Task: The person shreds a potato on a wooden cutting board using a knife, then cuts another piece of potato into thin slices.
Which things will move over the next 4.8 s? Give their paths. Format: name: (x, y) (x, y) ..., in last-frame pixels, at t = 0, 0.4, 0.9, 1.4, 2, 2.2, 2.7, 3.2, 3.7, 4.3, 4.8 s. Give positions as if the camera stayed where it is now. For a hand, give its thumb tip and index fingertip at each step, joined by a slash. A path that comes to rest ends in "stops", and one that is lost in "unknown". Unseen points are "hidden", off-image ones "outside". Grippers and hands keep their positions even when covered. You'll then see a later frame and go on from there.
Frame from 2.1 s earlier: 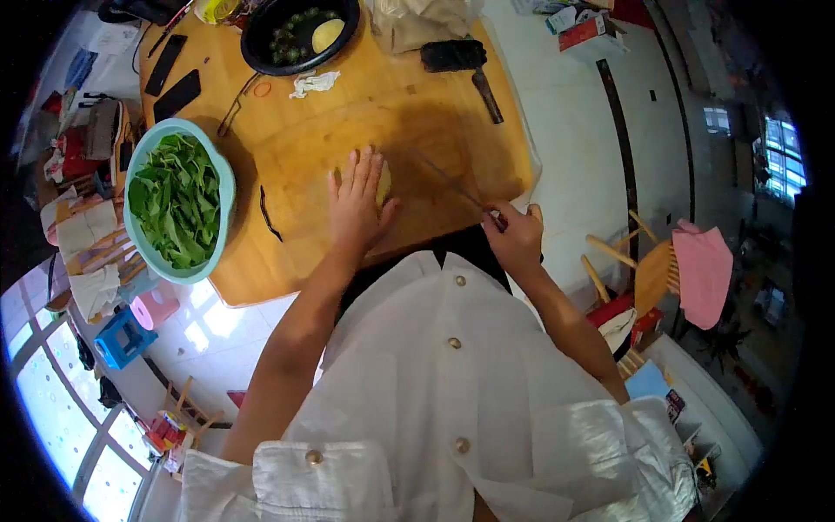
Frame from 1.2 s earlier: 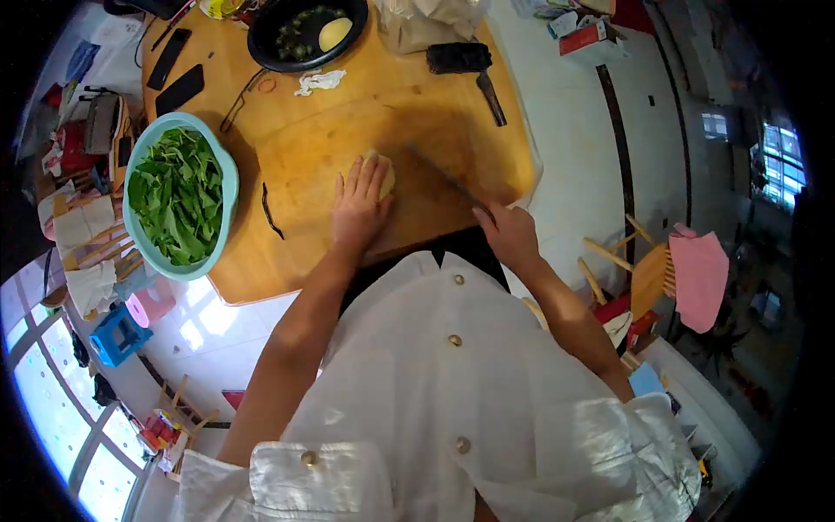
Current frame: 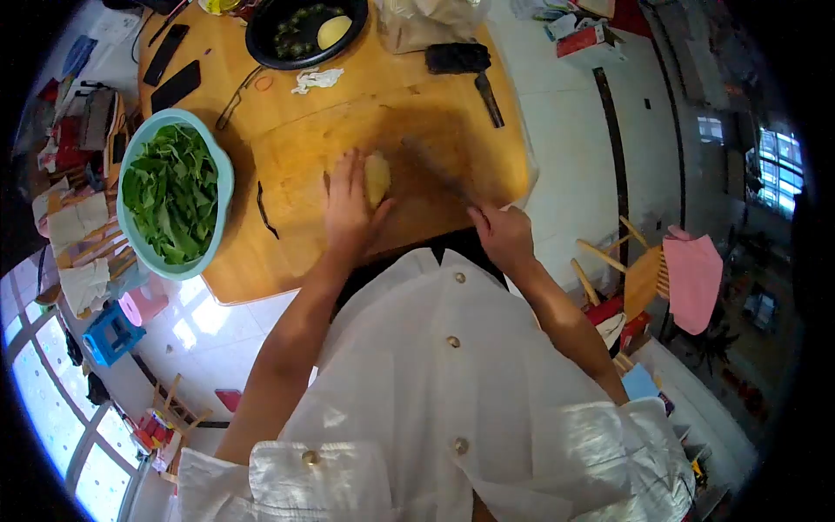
steel kitchen cleaver: (445, 177) (419, 180) (407, 179) (404, 179) (407, 181) (408, 181) (403, 181) (403, 178) (399, 178) stops
left hand: (389, 201)/(366, 156) (377, 206)/(372, 178) (375, 201)/(382, 180) (373, 200)/(380, 184) (375, 200)/(381, 182) (375, 198)/(382, 181) (374, 198)/(380, 179) stops
right hand: (472, 211)/(478, 205) (455, 201)/(456, 189) (445, 203)/(446, 189) (450, 200)/(443, 185) (449, 203)/(446, 188) (447, 203)/(446, 190) (446, 205)/(445, 191) (445, 201)/(445, 193) (440, 199)/(443, 191) (438, 200)/(439, 193) (432, 199)/(441, 196)

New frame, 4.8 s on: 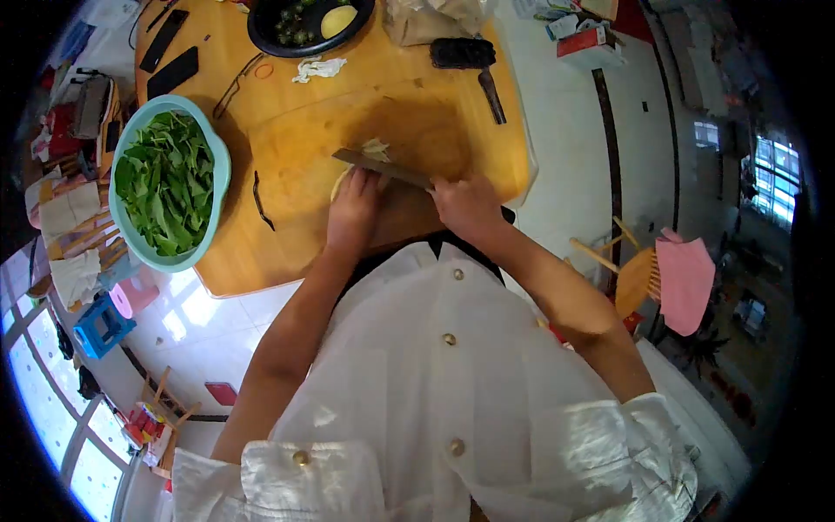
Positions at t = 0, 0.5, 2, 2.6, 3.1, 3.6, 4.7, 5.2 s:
steel kitchen cleaver: (395, 172) (392, 173) (387, 176) (385, 179) (384, 179) (384, 182) (377, 179) (375, 183)
right hand: (434, 195)/(442, 192) (435, 195)/(438, 190) (425, 195)/(438, 195) (422, 201)/(435, 204) (420, 196)/(434, 200) (423, 207)/(434, 209) (416, 207)/(431, 208) (411, 201)/(424, 203)

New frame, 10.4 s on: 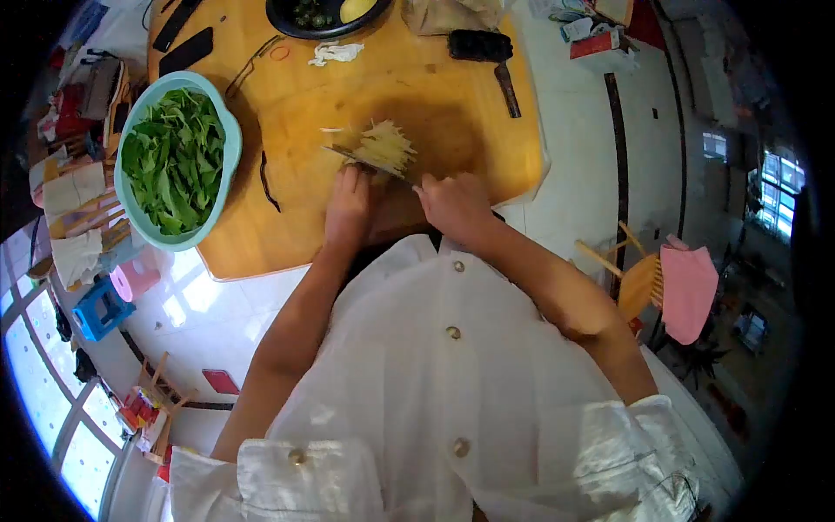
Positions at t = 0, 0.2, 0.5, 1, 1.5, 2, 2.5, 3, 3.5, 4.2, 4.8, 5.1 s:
steel kitchen cleaver: (384, 170) (381, 173) (385, 172) (383, 174) (380, 177) (379, 177) (381, 177) (381, 178) (371, 183) (373, 184) (377, 189) (369, 187)
left hand: (374, 188)/(372, 168) (371, 191)/(368, 174) (373, 188)/(369, 170) (368, 195)/(369, 177) (371, 197)/(367, 182) (368, 195)/(365, 180) (366, 193)/(364, 178) (362, 192)/(359, 180) (360, 200)/(362, 187) (360, 198)/(360, 186) (362, 205)/(362, 193) (359, 205)/(359, 191)
right hand: (419, 190)/(433, 195) (416, 199)/(431, 202) (417, 194)/(433, 197) (415, 197)/(432, 202) (414, 207)/(429, 209) (415, 204)/(431, 206) (413, 198)/(430, 201) (414, 199)/(431, 205) (409, 211)/(427, 214) stops

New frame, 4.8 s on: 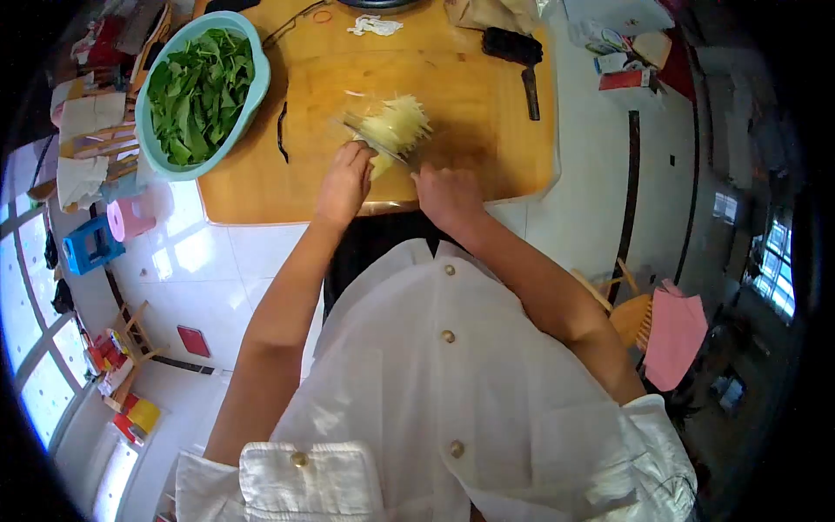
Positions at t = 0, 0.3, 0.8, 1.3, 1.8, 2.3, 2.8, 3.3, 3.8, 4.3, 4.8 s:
left hand: (370, 166)/(373, 154) (367, 166)/(370, 152) (367, 164)/(369, 154) (366, 163)/(366, 154) (363, 168)/(366, 159) stops
right hand: (413, 177)/(429, 185) (411, 175)/(428, 183) (414, 178)/(432, 185) (413, 178)/(430, 186) (413, 181)/(429, 190) (409, 183)/(427, 191) (410, 184)/(428, 192) (412, 182)/(430, 192) (411, 186)/(428, 196) (411, 188)/(426, 195) (403, 191)/(418, 199)

